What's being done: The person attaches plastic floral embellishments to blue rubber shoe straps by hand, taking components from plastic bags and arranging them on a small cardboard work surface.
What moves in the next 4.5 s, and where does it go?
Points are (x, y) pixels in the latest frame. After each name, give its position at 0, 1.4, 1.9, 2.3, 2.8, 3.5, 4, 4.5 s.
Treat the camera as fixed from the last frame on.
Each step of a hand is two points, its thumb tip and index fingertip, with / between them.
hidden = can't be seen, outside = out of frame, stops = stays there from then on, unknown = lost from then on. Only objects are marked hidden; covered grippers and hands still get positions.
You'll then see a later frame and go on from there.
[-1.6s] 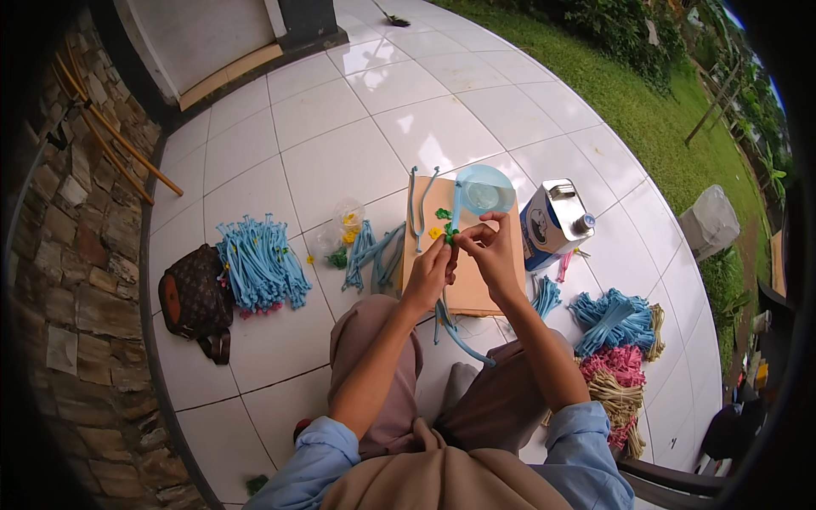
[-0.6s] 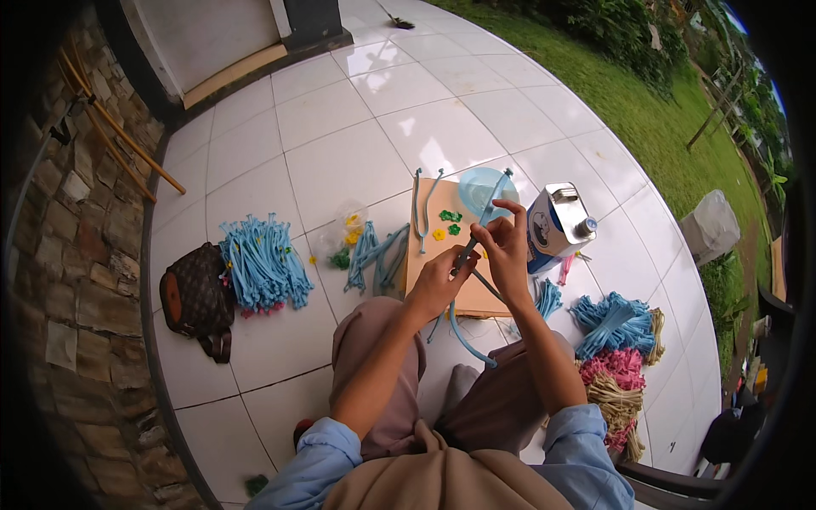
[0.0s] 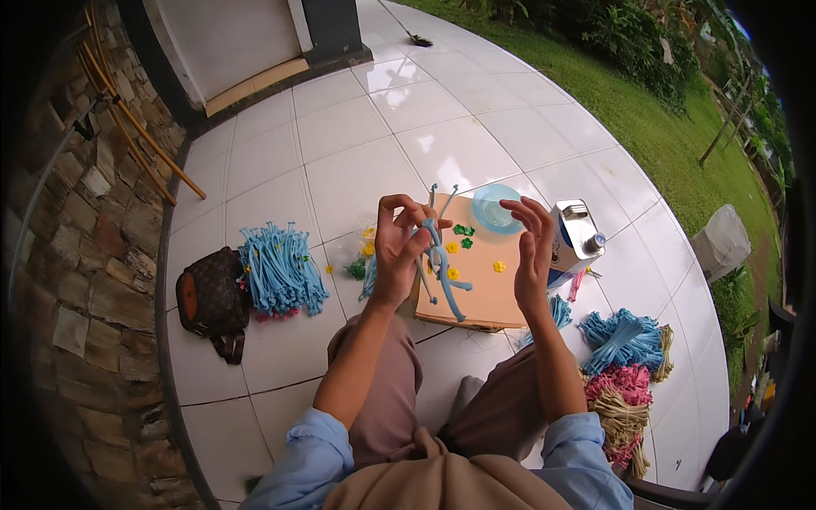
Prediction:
blue rubber shoe strap pair: (437, 259) (332, 268) stops
blue rubber shoe strap pair: (386, 265) (386, 265) (390, 270) (382, 269) (367, 260) (403, 189) (426, 171) (452, 202)
left hand: (430, 228)/(415, 201) (328, 279)/(330, 274) (382, 300)/(374, 285) (372, 287)/(375, 288) (355, 270)/(358, 267) (377, 145)/(410, 186) (427, 186)/(451, 175) (454, 183)/(475, 182)
right hand: (526, 230)/(525, 199) (359, 290)/(359, 281) (384, 298)/(388, 283) (384, 296)/(389, 279) (379, 264)/(389, 257) (410, 224)/(422, 167) (526, 250)/(546, 222) (493, 307)/(528, 261)

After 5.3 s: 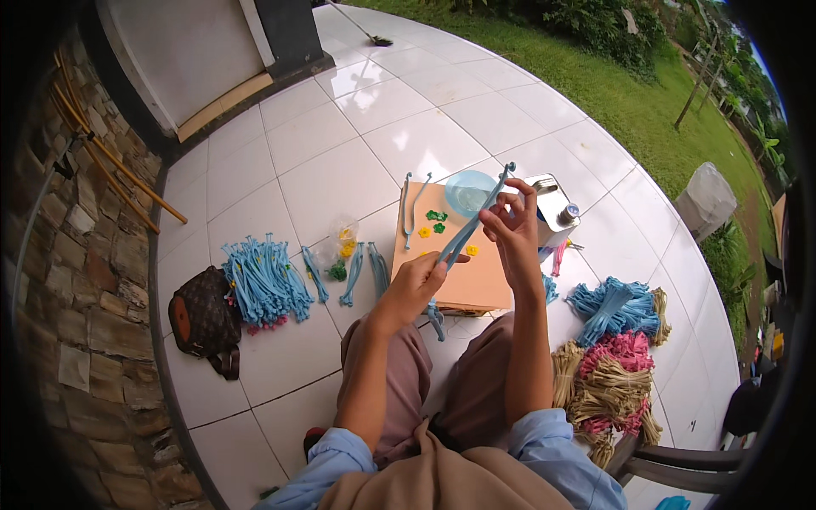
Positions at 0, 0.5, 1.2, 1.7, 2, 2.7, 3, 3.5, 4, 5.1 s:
blue rubber shoe strap pair: (455, 246) (446, 241) (455, 253) (461, 244) (468, 257) (469, 257) (469, 260) (458, 264) (464, 254) (436, 237)
left hand: (449, 260)/(465, 259) (428, 250)/(440, 265) (438, 263)/(443, 281) (473, 234)/(472, 244) (479, 246)/(477, 249) (480, 249)/(476, 252) (480, 256)/(476, 258) (472, 256)/(468, 259) (474, 249)/(466, 252) (440, 203)/(442, 198)
right hand: (483, 212)/(503, 181) (498, 200)/(534, 185) (493, 204)/(537, 177) (481, 225)/(517, 181) (481, 222)/(514, 198) (485, 227)/(512, 193) (482, 228)/(505, 204) (481, 249)/(493, 217) (483, 226)/(503, 226) (476, 229)/(482, 238)

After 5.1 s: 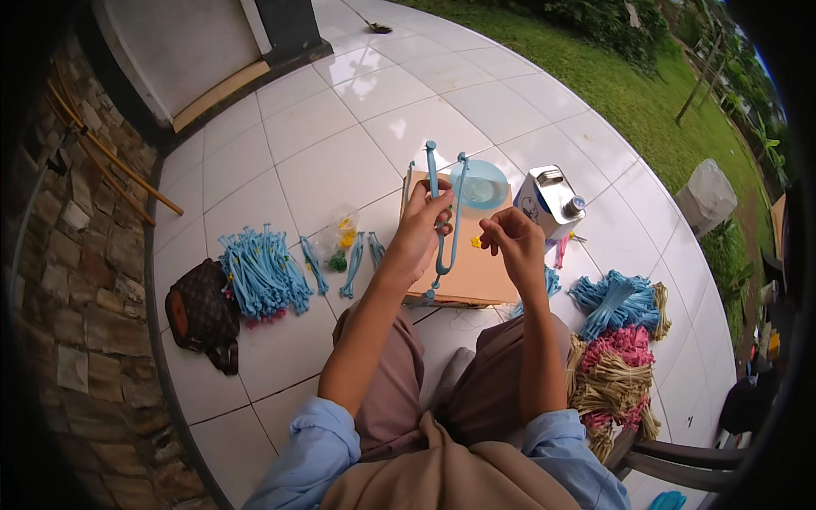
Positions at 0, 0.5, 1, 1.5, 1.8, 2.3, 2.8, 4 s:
blue rubber shoe strap pair: (442, 229) (456, 232) (433, 235) (458, 240) (444, 237) (440, 239) (447, 241) (419, 242)
left hand: (448, 194)/(449, 189) (458, 198)/(465, 187) (448, 237)/(440, 231) (465, 244)/(456, 233) (451, 236)/(450, 226) (445, 237)/(440, 232) (450, 239)/(441, 241) (430, 241)/(431, 219)
right hand: (484, 221)/(490, 230) (468, 224)/(489, 201) (457, 235)/(483, 204) (467, 227)/(493, 203) (484, 227)/(493, 216) (460, 234)/(472, 229) (463, 231)/(486, 224) (500, 222)/(506, 223)

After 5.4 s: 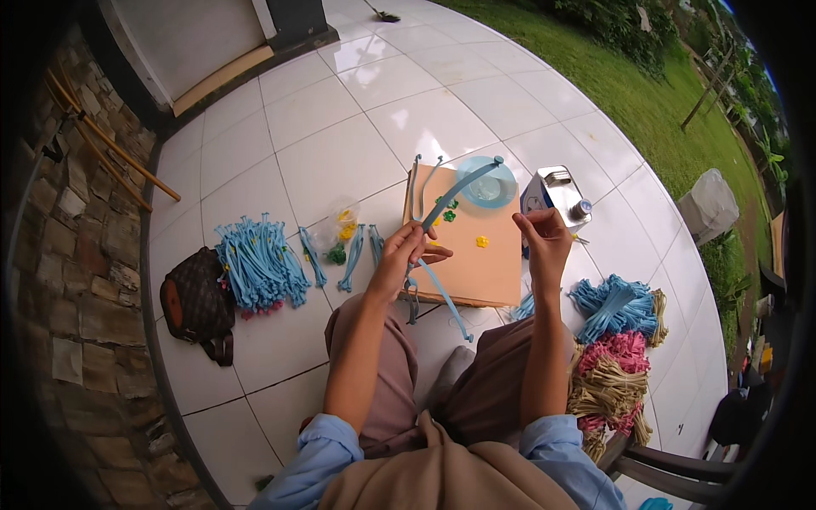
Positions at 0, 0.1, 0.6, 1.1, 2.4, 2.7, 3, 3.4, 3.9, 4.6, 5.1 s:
blue rubber shoe strap pair: (420, 240) (418, 240) (411, 244) (403, 241) (410, 241) (423, 236) (430, 233) (431, 234) (431, 234) (442, 238) (408, 225)
green plastic flower: (449, 215) (449, 215) (449, 215) (448, 216) (432, 226) (447, 213) (437, 217) (433, 217) (432, 218) (442, 219) (396, 182)
left hand: (417, 225)/(436, 236) (414, 225)/(433, 232) (410, 227)/(415, 217) (403, 220)/(413, 220) (428, 229)/(424, 232) (420, 224)/(432, 240) (426, 226)/(435, 244) (426, 228)/(435, 245) (427, 229)/(436, 244) (435, 236)/(453, 238) (409, 213)/(430, 190)
right hand: (518, 215)/(527, 222) (498, 224)/(508, 228) (460, 247)/(470, 253) (454, 223)/(457, 211) (447, 244)/(454, 233) (459, 219)/(477, 210) (452, 222)/(464, 218) (447, 222)/(466, 218) (446, 220)/(467, 210) (449, 213)/(474, 200) (531, 264)/(553, 248)

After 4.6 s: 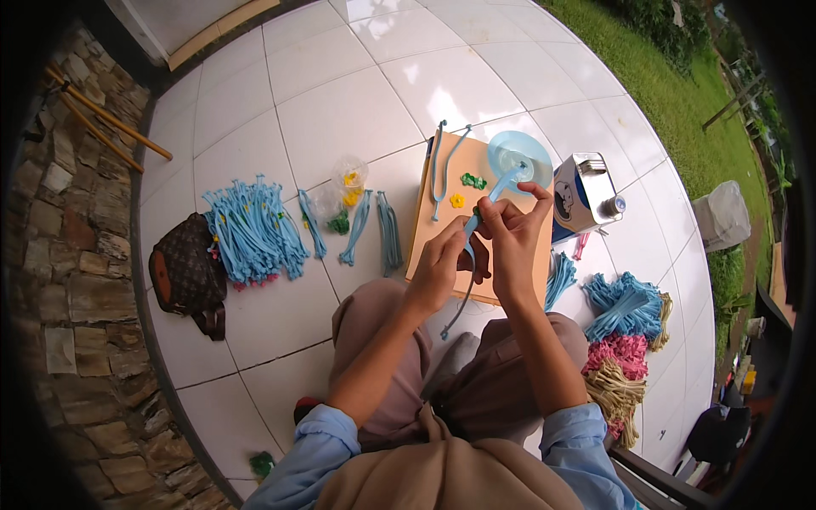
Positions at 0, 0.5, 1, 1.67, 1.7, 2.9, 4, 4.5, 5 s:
blue rubber shoe strap pair: (471, 229) (440, 224) (467, 256) (503, 250) (502, 245) (465, 250) (422, 233) (412, 237) (427, 241)
green plastic flower: (478, 212) (436, 163) hidden hidden hidden hidden hidden hidden hidden
yellow plastic flower: (453, 236) (453, 236) (453, 236) (453, 236) (453, 236) (453, 236) (449, 232) (445, 236) (465, 223)
left hand: (463, 227)/(484, 230) (445, 210)/(472, 180) (451, 253)/(450, 245) (517, 260)/(524, 265) (512, 255)/(521, 263) (474, 250)/(468, 248) (436, 232)/(419, 249) (434, 230)/(408, 247) (433, 232)/(424, 238)
right hand: (484, 201)/(512, 187) (579, 287)/(605, 269) (511, 335)/(552, 314) (638, 274)/(728, 288) (629, 262)/(713, 259) (564, 209)/(591, 188) (452, 242)/(463, 191) (450, 252)/(444, 222) (473, 224)/(499, 196)

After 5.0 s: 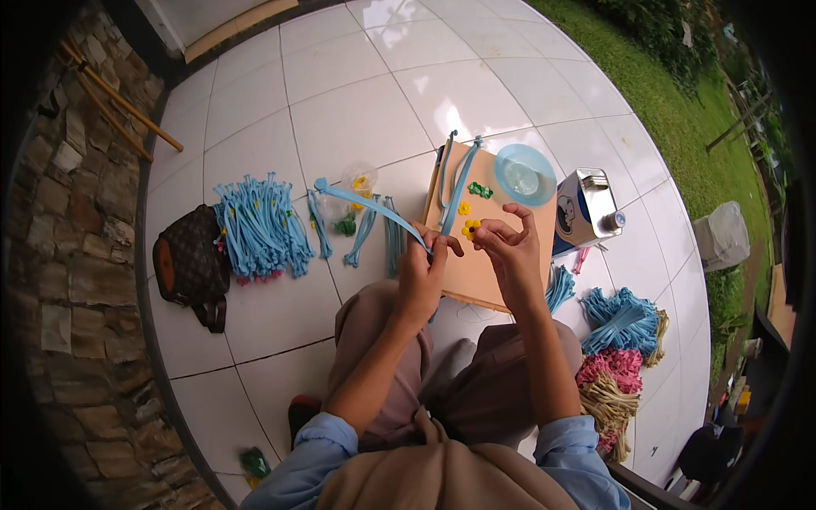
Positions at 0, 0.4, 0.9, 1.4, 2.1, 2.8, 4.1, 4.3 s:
blue rubber shoe strap pair: (435, 245) (446, 248) (447, 249) (448, 249) (450, 250) (387, 231) (318, 222) (318, 222)
green plastic flower: hidden hidden hidden hidden hidden (381, 262) (308, 218) (308, 218)
yellow plastic flower: (472, 229) (461, 228) (461, 228) (465, 229) (456, 228) (439, 227) hidden hidden
left hand: (441, 237)/(432, 242) (450, 242)/(438, 246) (453, 245)/(443, 250) (455, 248)/(447, 254) (458, 249)/(449, 250) (392, 222)/(362, 176) (317, 243)/(313, 232) (355, 252)/(355, 239)
right hand: (480, 230)/(505, 206) (472, 226)/(496, 213) (472, 226)/(497, 213) (464, 228)/(493, 201) (463, 224)/(492, 194) (544, 199)/(546, 181) (342, 241)/(340, 226) (378, 252)/(379, 241)

